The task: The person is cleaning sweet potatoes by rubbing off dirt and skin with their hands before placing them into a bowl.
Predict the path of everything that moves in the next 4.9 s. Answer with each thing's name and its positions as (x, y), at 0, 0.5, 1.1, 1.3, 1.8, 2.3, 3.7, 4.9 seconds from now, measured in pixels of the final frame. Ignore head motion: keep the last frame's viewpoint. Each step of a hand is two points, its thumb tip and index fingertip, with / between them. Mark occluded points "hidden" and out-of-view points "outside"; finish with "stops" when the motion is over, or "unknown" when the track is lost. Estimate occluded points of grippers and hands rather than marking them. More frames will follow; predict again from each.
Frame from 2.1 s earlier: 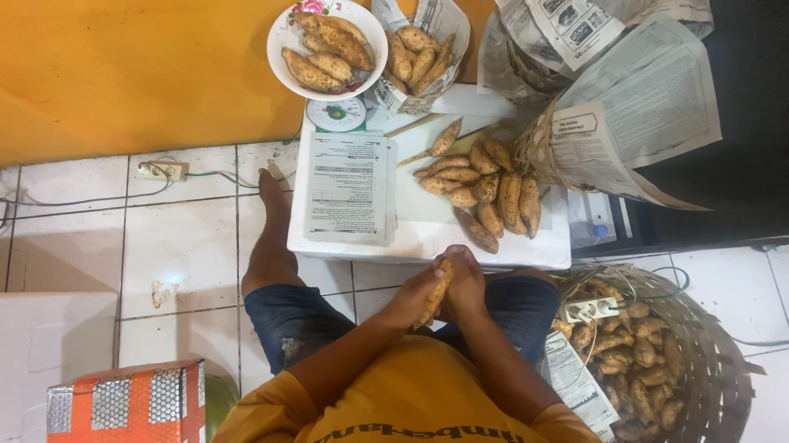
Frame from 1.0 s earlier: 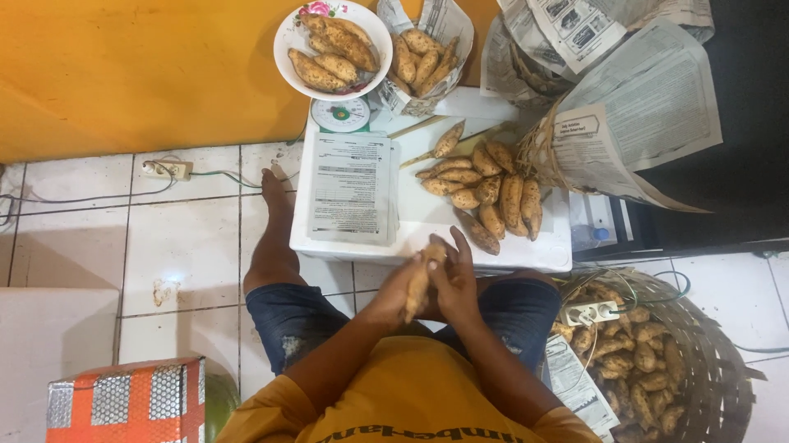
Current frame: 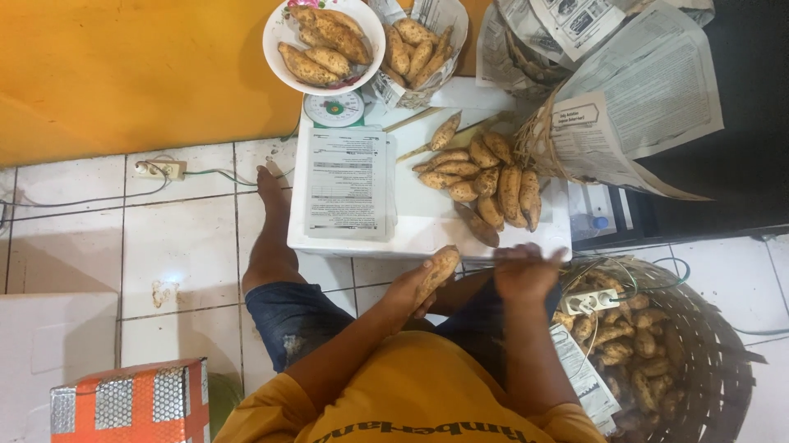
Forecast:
long tapered sweet potato: (434, 277) (432, 276) (431, 286) (432, 280) (420, 254) (405, 285) (399, 276) (413, 256)
left hand: (429, 257)/(435, 286) (428, 253)/(434, 283) (433, 254)/(438, 288) (435, 260)/(442, 288) (402, 246)/(400, 240) (395, 236)/(392, 267) (373, 218)/(370, 254) (360, 209)/(358, 203)
right hand: (568, 248)/(536, 256) (626, 284)/(601, 287) (453, 244)/(455, 226) (450, 243)/(441, 248) (437, 258)/(436, 255) (400, 317)/(398, 300) (396, 296)/(398, 273) (407, 278)/(421, 261)

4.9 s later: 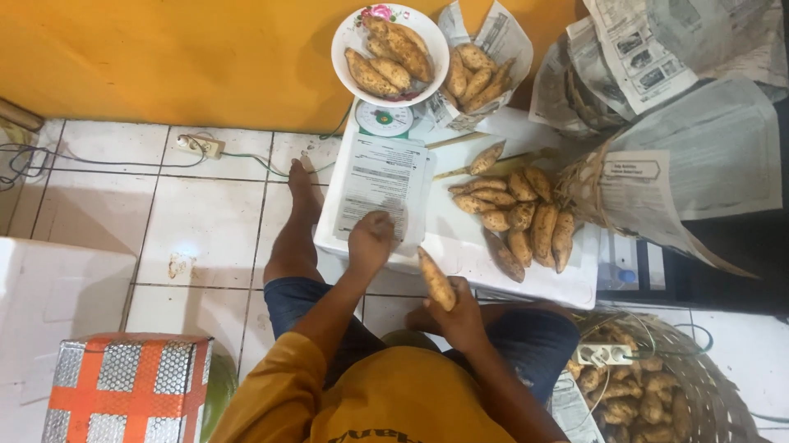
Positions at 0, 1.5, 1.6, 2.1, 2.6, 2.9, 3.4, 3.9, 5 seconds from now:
long tapered sweet potato: (436, 279) (433, 35) (430, 38) stops
sweet potato with dark spots: (562, 239) (562, 239) (562, 239) (562, 239) (562, 239) (562, 239) (553, 240) (555, 238) (550, 250)
left hand: (391, 222)/(389, 216) (408, 250)/(384, 198) (408, 249)/(384, 198) (408, 251)/(384, 200) (403, 254)/(380, 201) (401, 255)/(379, 203) (399, 254)/(377, 202) (396, 254)/(377, 201) (393, 250)/(375, 198)
right hand: (426, 299)/(441, 284) (435, 51)/(444, 51) (431, 53)/(444, 52) (445, 50)/(456, 50) (508, 177)/(507, 177) (507, 235)/(516, 227) (538, 258)/(559, 246) (518, 259)/(547, 240) (526, 269)/(551, 254)

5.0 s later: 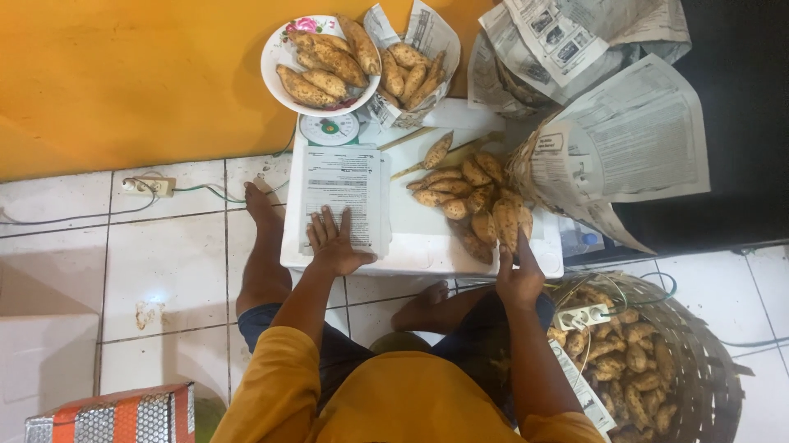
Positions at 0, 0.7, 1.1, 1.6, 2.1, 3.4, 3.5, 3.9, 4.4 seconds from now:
sweet potato with dark spots: (521, 225) (515, 259) (455, 287) (406, 289) (404, 288) hidden hidden hidden hidden
newspaper-lined woven basket: (592, 160) (592, 160) (592, 160) (594, 183) (533, 203) (406, 232) (412, 238) (392, 243) (368, 237)
pair of small sweet potatoes: hidden hidden hidden hidden hidden (536, 181) (531, 180) (529, 177) (496, 222)
left hand: (374, 255)/(346, 209) (437, 262)/(434, 217) (454, 305)/(451, 276) (417, 300)/(405, 290) (406, 290)/(418, 279) (357, 285)/(359, 279) (354, 286)/(355, 279) (344, 296)/(345, 287) (345, 298)/(346, 290)
right hand: (503, 248)/(523, 229) (536, 277)/(533, 262) (529, 265)/(532, 246) (571, 222)/(574, 226) (543, 245)/(535, 242) (537, 200)/(549, 177) (532, 191)/(543, 159) (522, 188)/(533, 171) (479, 238)/(496, 203)

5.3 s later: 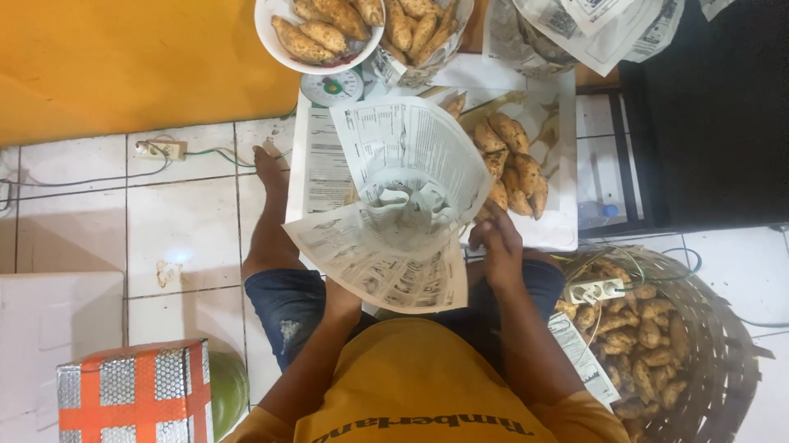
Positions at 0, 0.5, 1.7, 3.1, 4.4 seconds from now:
sweet potato with dark spots: hidden hidden (380, 268) (425, 282) (438, 275)
newspaper-lined woven basket: (401, 209) (439, 234) (618, 103) (605, 112) (605, 112)
left hand: (374, 272)/(374, 258) (391, 278)/(392, 264) (396, 279)/(400, 273) (432, 265)/(438, 273) (441, 285)/(438, 293)
right hand: (486, 226)/(487, 201) (476, 248)/(483, 239) (616, 159)/(608, 169) (445, 230)/(424, 244) (452, 228)/(453, 255)

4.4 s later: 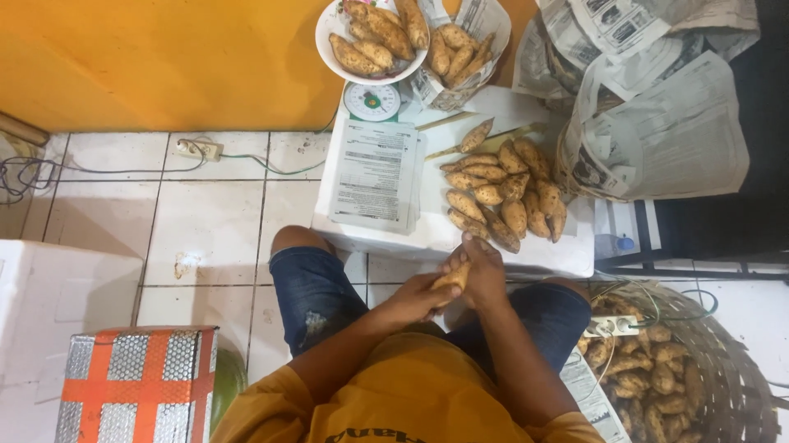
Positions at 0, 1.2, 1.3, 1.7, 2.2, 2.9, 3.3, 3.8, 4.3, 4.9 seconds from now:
sweet potato with dark spots: (452, 278) (443, 281) (441, 288) (440, 280) (446, 279) (426, 278) (430, 289) (432, 282) (425, 269) (421, 273)
left hand: (454, 289)/(449, 298) (433, 231)/(434, 263) (445, 238)/(436, 272) (442, 223)/(431, 258) (392, 203)/(398, 231) (431, 277)/(429, 259) (434, 290)/(436, 270) (434, 289)/(436, 269) (427, 279)/(427, 258) (421, 287)/(419, 258)
right hand: (471, 234)/(469, 260) (436, 296)/(450, 277) (428, 306)/(441, 291) (426, 306)/(431, 285) (433, 299)/(439, 299) (441, 269)/(440, 257) (450, 255)/(445, 258) (449, 258)/(448, 254) (458, 258)/(456, 254) (444, 263)/(442, 264)

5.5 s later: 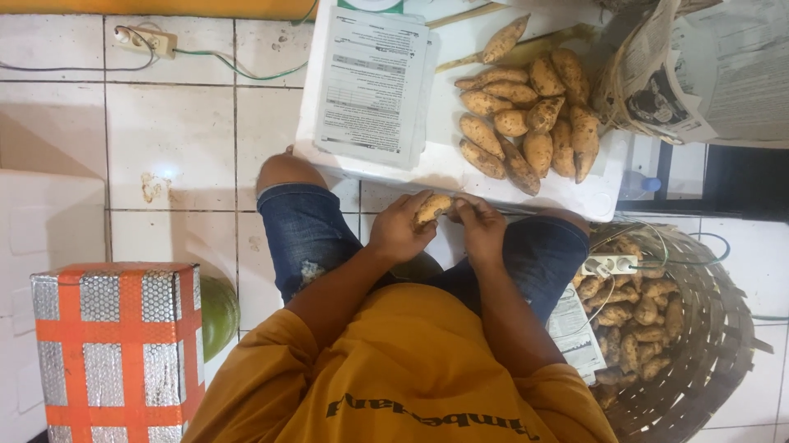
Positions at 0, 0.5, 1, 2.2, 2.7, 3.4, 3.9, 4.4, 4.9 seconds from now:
sweet potato with dark spots: (432, 208) (432, 213) (433, 206) (442, 222) (437, 219) (441, 214) (444, 205) (439, 203) (424, 192)
left hand: (431, 226)/(429, 192) (427, 224)/(433, 197) (438, 223)/(432, 195) (437, 212)/(442, 222) (432, 203)/(438, 232) (432, 197)/(434, 233) (448, 216)/(441, 203) (414, 191)/(431, 193) (428, 191)/(418, 177)
right hand: (461, 203)/(457, 199) (457, 208)/(459, 204) (479, 199)/(473, 207) (460, 197)/(457, 183) (449, 204)/(453, 181) (459, 198)/(457, 186) (470, 190)/(470, 191) (467, 187)/(462, 197) (431, 214)/(434, 213)

